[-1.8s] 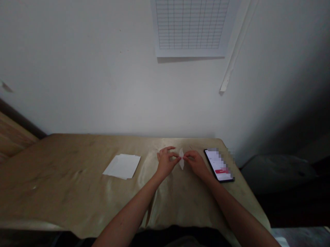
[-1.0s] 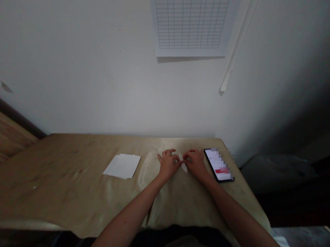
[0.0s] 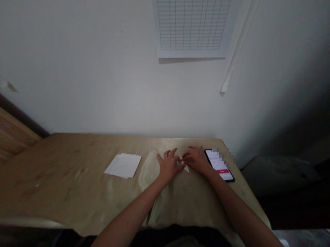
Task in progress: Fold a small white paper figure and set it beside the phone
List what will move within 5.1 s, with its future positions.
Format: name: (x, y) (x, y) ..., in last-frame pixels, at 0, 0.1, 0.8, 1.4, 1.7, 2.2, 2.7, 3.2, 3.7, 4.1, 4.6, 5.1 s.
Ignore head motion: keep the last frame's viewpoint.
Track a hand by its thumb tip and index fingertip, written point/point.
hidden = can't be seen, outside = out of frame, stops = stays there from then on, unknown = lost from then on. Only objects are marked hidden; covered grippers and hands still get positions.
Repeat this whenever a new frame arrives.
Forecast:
left hand: (184, 166)/(181, 163) (185, 167)/(181, 163) (186, 175)/(183, 162) (185, 167)/(185, 161) (184, 167)/(184, 159) (185, 168)/(184, 155) (185, 167)/(182, 156) (185, 167)/(184, 157) (182, 166)/(184, 156) (182, 167)/(184, 160) (183, 166)/(183, 164) (180, 161)/(181, 161)
right hand: (184, 163)/(182, 161) (185, 163)/(182, 161) (186, 171)/(184, 160) (186, 165)/(185, 162) (186, 165)/(186, 163) (186, 164)/(184, 159) (187, 165)/(184, 155) (187, 165)/(187, 154) (187, 164)/(186, 157) (188, 163)/(183, 162) (187, 163)/(184, 162) (185, 163)/(181, 161)

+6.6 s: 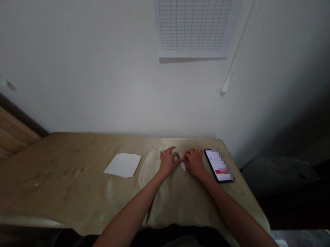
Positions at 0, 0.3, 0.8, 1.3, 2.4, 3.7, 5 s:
left hand: (182, 160)/(180, 158) (181, 160)/(180, 160) (181, 160)/(180, 160) (181, 160)/(180, 157) (180, 160)/(178, 149) (182, 161)/(181, 156) (180, 161)/(182, 156)

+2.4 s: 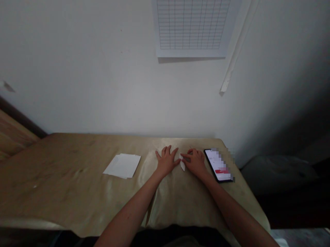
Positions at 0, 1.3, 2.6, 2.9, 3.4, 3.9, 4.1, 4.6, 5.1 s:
left hand: (179, 160)/(178, 149) (182, 161)/(180, 156) (179, 161)/(181, 156) (179, 161)/(181, 157) stops
right hand: (183, 159)/(182, 155) (183, 159)/(182, 156) (184, 159)/(185, 159) (183, 160)/(184, 159) (185, 158)/(184, 159) (184, 163)/(183, 163) stops

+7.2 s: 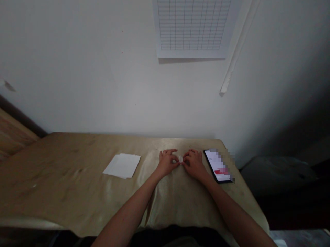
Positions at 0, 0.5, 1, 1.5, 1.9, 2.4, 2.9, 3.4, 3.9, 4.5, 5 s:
left hand: (179, 164)/(179, 164) (180, 163)/(179, 161) (179, 163)/(178, 161) (179, 164)/(181, 162) (180, 164)/(180, 160) (180, 164)/(180, 155) (179, 164)/(179, 152) (179, 164)/(180, 163) (180, 164)/(179, 158) (179, 165)/(179, 154) (180, 164)/(179, 154)
right hand: (183, 163)/(183, 163) (183, 162)/(183, 163) (183, 162)/(184, 160) (183, 162)/(183, 162) (183, 162)/(183, 161) (183, 163)/(181, 158) (184, 163)/(182, 156) (183, 162)/(183, 162) (183, 162)/(182, 159) (183, 163)/(181, 156) (183, 161)/(182, 159)

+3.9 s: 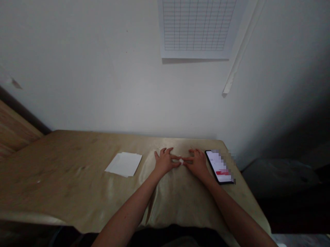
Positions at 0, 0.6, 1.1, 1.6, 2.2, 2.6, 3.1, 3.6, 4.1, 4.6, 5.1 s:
left hand: (181, 164)/(180, 158) (180, 164)/(180, 154) (181, 164)/(180, 154) (181, 161)/(179, 150) (180, 159)/(181, 158) (180, 158)/(180, 156) (182, 160)/(182, 159) stops
right hand: (184, 162)/(183, 159) (185, 163)/(183, 156) (184, 161)/(183, 159) (186, 159)/(184, 159) (185, 158)/(186, 151) (185, 158)/(185, 158) stops

